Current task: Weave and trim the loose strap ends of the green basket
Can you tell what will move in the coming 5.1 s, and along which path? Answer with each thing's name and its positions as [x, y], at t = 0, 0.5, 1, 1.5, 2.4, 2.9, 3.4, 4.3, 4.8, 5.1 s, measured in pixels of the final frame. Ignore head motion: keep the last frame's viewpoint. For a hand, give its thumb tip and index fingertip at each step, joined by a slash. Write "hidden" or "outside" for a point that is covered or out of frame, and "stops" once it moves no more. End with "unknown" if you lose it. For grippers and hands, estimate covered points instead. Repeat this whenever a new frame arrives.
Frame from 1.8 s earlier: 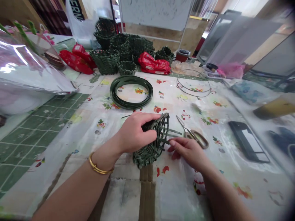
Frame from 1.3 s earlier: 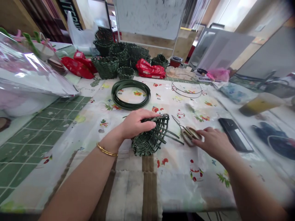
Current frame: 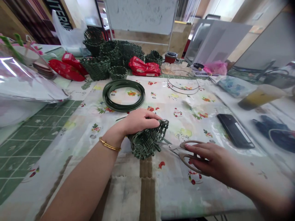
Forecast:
green woven basket with loose strap ends: [147, 139] [140, 136] [136, 135] [132, 129] [138, 135] [138, 135] [143, 136] [143, 132] [139, 133] [139, 133]
scissors with gray-brown handles: [185, 153] [180, 144] [173, 144] [169, 140] [170, 140] [175, 141] [176, 138] [176, 133] [178, 141] [177, 141]
left hand: [159, 123]/[162, 122] [142, 119]/[149, 115] [140, 116]/[147, 113] [134, 113]/[143, 111] [143, 116]/[148, 115] [141, 116]/[147, 115] [148, 118]/[152, 115] [148, 113]/[149, 116] [143, 114]/[147, 113] [142, 114]/[147, 114]
right hand: [194, 157]/[182, 148] [190, 150]/[179, 144] [182, 151]/[175, 143] [179, 148]/[173, 140] [171, 144]/[174, 139] [168, 148]/[161, 139] [174, 150]/[163, 138] [183, 130]/[179, 129] [159, 138]/[154, 138] [157, 140]/[155, 140]

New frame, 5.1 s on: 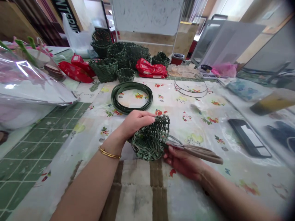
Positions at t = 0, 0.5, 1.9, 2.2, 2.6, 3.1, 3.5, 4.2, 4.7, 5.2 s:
green woven basket with loose strap ends: [151, 139] [149, 140] [150, 141] [151, 139] [151, 140] [151, 141] [152, 139] [153, 139] [154, 140] [156, 146]
scissors with gray-brown handles: [194, 151] [196, 150] [198, 151] [196, 150] [196, 151] [197, 153] [196, 145] [193, 136] [211, 144] [210, 144]
left hand: [155, 120]/[159, 119] [154, 121]/[158, 119] [153, 120]/[157, 118] [153, 118]/[158, 118] [155, 119]/[158, 119] [155, 120]/[159, 119] [156, 118]/[159, 120] [156, 117]/[158, 120] [153, 118]/[158, 120] [162, 124]/[169, 119]
right hand: [169, 147]/[166, 146] [167, 145]/[165, 147] [162, 143]/[165, 156] [161, 143]/[165, 150] [163, 146]/[164, 153] [165, 144]/[159, 153] [168, 148]/[163, 144] [167, 143]/[165, 142] [174, 144]/[170, 144] [175, 148]/[171, 155]

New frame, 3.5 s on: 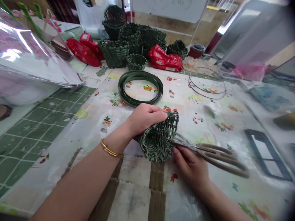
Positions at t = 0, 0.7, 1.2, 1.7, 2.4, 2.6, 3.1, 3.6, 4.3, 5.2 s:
green woven basket with loose strap ends: [159, 138] [160, 139] [162, 140] [163, 148] [166, 151] [166, 149] [168, 157] [164, 143] [163, 148] [161, 148]
scissors with gray-brown handles: [208, 153] [206, 143] [232, 159] [229, 158] [216, 150] [209, 144] [201, 147] [220, 146] stops
left hand: [167, 116]/[169, 118] [168, 115]/[169, 119] [164, 116]/[169, 118] [175, 125]/[183, 120] [179, 130]/[184, 123] [176, 128]/[182, 120] [180, 137]/[188, 129] [171, 121]/[177, 118] [173, 126]/[182, 121] [170, 126]/[180, 120]
right hand: [174, 150]/[169, 145] [173, 145]/[172, 144] [184, 150]/[178, 147] [184, 154]/[178, 160] [178, 149]/[179, 162] [190, 162]/[193, 179] [218, 134]/[217, 131] [210, 158]/[199, 164] [184, 153]/[182, 162] [185, 156]/[178, 159]

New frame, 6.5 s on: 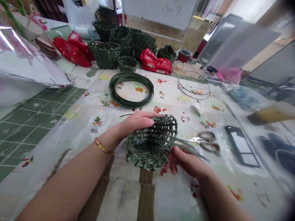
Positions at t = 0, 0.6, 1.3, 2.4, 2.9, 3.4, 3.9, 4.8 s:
green woven basket with loose strap ends: [151, 144] [152, 134] [159, 128] [159, 132] [155, 138] [142, 126] [130, 114] [147, 125]
scissors with gray-brown handles: [204, 141] [204, 141] [204, 141] [204, 141] [204, 141] [199, 141] [198, 149] [158, 159]
left hand: [156, 124]/[166, 118] [150, 113]/[152, 110] unknown
right hand: [173, 148]/[166, 160] [167, 152]/[165, 150] [178, 145]/[174, 137] [169, 164]/[158, 163] [171, 149]/[173, 131] [205, 140]/[198, 132] [197, 150]/[198, 145] [153, 163]/[161, 154]

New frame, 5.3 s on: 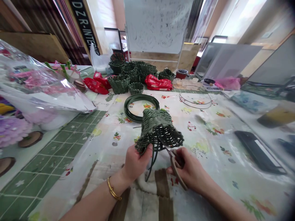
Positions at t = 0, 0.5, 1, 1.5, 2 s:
green woven basket with loose strap ends: [159, 131] [160, 132] [161, 132] [163, 133] [165, 135]
left hand: [152, 146]/[149, 158] [151, 147]/[148, 158] [152, 148]/[149, 159] [151, 147]/[148, 159] [157, 151]/[153, 161]
right hand: [168, 169]/[175, 160] [168, 174]/[171, 162] [171, 165]/[170, 157] [168, 164]/[174, 166] [168, 164]/[176, 168]

